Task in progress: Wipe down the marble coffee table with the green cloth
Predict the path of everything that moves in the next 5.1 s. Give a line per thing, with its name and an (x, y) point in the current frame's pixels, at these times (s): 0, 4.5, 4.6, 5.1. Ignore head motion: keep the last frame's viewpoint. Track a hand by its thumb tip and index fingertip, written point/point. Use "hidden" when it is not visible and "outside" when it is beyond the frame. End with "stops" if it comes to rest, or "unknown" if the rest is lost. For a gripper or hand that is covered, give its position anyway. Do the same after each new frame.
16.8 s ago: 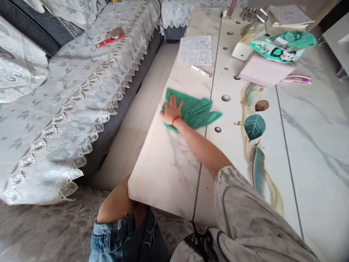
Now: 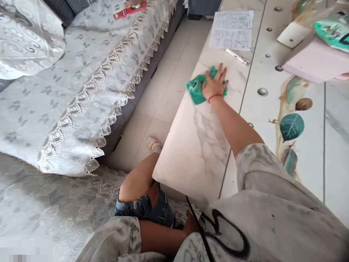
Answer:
green cleaning cloth: (204, 86) outside outside (325, 215)
right hand: (202, 85)/(206, 74) outside outside (303, 211)/(290, 196)

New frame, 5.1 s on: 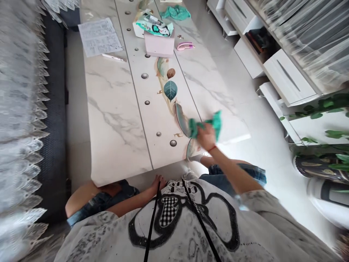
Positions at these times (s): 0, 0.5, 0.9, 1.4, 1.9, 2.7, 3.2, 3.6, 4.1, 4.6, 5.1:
green cleaning cloth: (206, 127) (175, 146) (263, 150) hidden hidden (157, 124) (154, 127) (148, 135) (114, 118) (75, 90) (100, 145)
right hand: (198, 133)/(194, 129) (173, 146)/(167, 142) (257, 133)/(255, 133) (208, 230)/(200, 196) unknown

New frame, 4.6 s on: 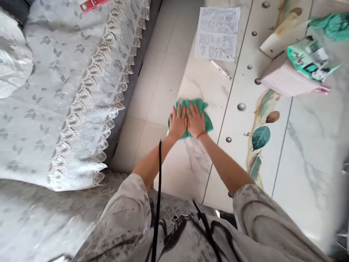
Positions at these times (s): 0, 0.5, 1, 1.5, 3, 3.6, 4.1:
green cleaning cloth: (190, 118) (176, 165) (209, 97) (229, 80) (244, 56) stops
handwritten paper sheet: (217, 33) (217, 33) (217, 33) (217, 33) (230, 19) outside outside
white pen: (221, 69) (221, 69) (221, 69) (221, 69) (234, 49) outside outside
left hand: (186, 120)/(184, 109) (175, 169)/(180, 161) (197, 112)/(205, 108) (202, 85)/(209, 88) (241, 11)/(241, 9) outside outside
right hand: (186, 120)/(184, 109) (178, 172)/(180, 162) (196, 117)/(202, 111) (208, 100)/(208, 98) (220, 46)/(220, 58) outside/(243, 11) outside

